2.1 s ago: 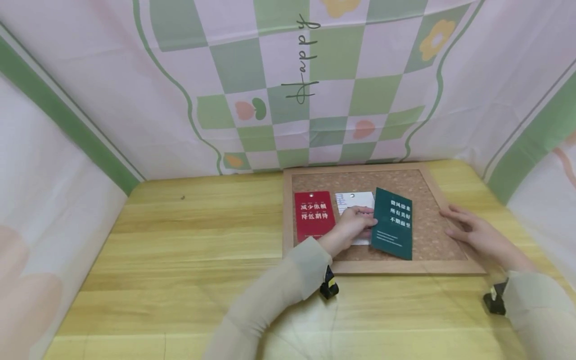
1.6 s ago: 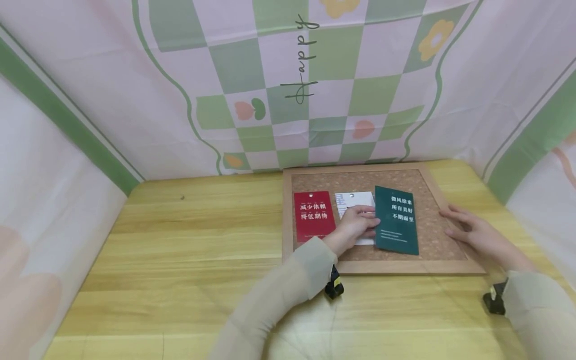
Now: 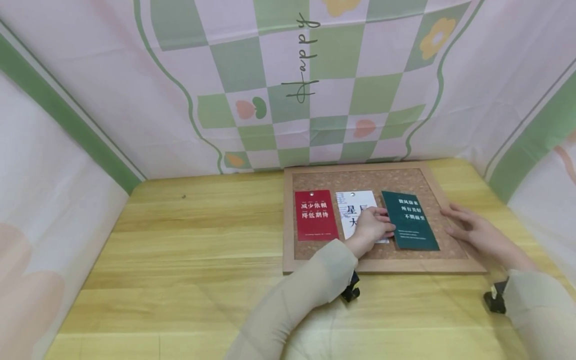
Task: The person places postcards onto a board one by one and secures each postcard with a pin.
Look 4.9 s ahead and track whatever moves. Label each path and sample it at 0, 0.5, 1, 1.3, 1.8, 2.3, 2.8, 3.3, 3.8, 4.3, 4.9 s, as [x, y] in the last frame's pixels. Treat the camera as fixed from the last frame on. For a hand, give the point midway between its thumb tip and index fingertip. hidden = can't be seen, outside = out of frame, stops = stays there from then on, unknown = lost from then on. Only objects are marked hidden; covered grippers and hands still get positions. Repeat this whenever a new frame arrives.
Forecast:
left hand: [405, 219] [404, 217] [409, 220] [407, 218] [396, 207] [367, 187] [327, 169] [291, 164] [255, 167] [228, 172] [206, 178]
right hand: [455, 216] [455, 217] [455, 217] [455, 217] [451, 215] [430, 220] [425, 226] [418, 225] [417, 224] unknown

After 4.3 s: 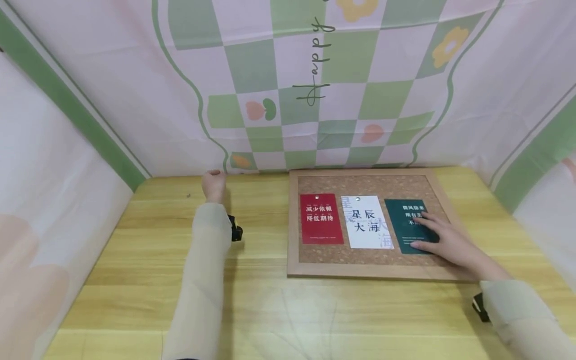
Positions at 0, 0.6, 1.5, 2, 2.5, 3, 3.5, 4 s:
left hand: [235, 173] [211, 177] [189, 189] [193, 191] [194, 190] [197, 193] [199, 194] [201, 196]

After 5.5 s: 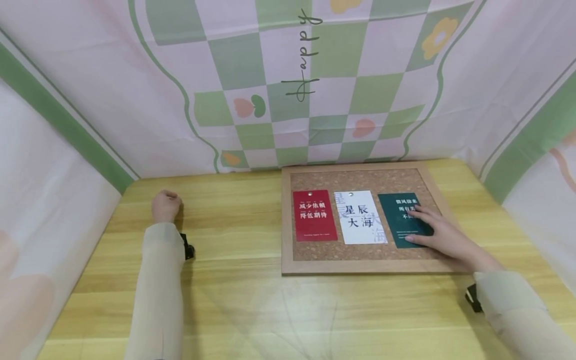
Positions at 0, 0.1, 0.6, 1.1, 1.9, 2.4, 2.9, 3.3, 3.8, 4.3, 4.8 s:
small push pin: hidden hidden hidden [186, 192] [201, 183] [220, 174] [249, 169] [275, 169] [314, 171] [337, 176] [350, 182]
left hand: [189, 198] [190, 198] [193, 198] [196, 193] [212, 183] [232, 174] [260, 168] [285, 167] [325, 170] [348, 173] [362, 179]

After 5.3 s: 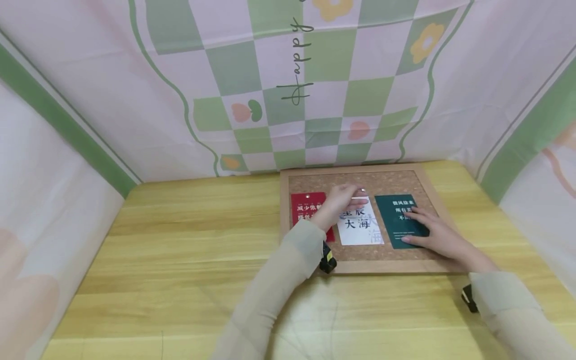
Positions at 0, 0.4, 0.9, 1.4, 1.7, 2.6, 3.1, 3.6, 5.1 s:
small push pin: [363, 190] [373, 195] [375, 197] [375, 197] [377, 197] [381, 199] [384, 200] [385, 198] [390, 198]
left hand: [374, 186] [385, 191] [388, 195] [388, 195] [389, 196] [393, 198] [398, 199] [399, 200] [402, 197]

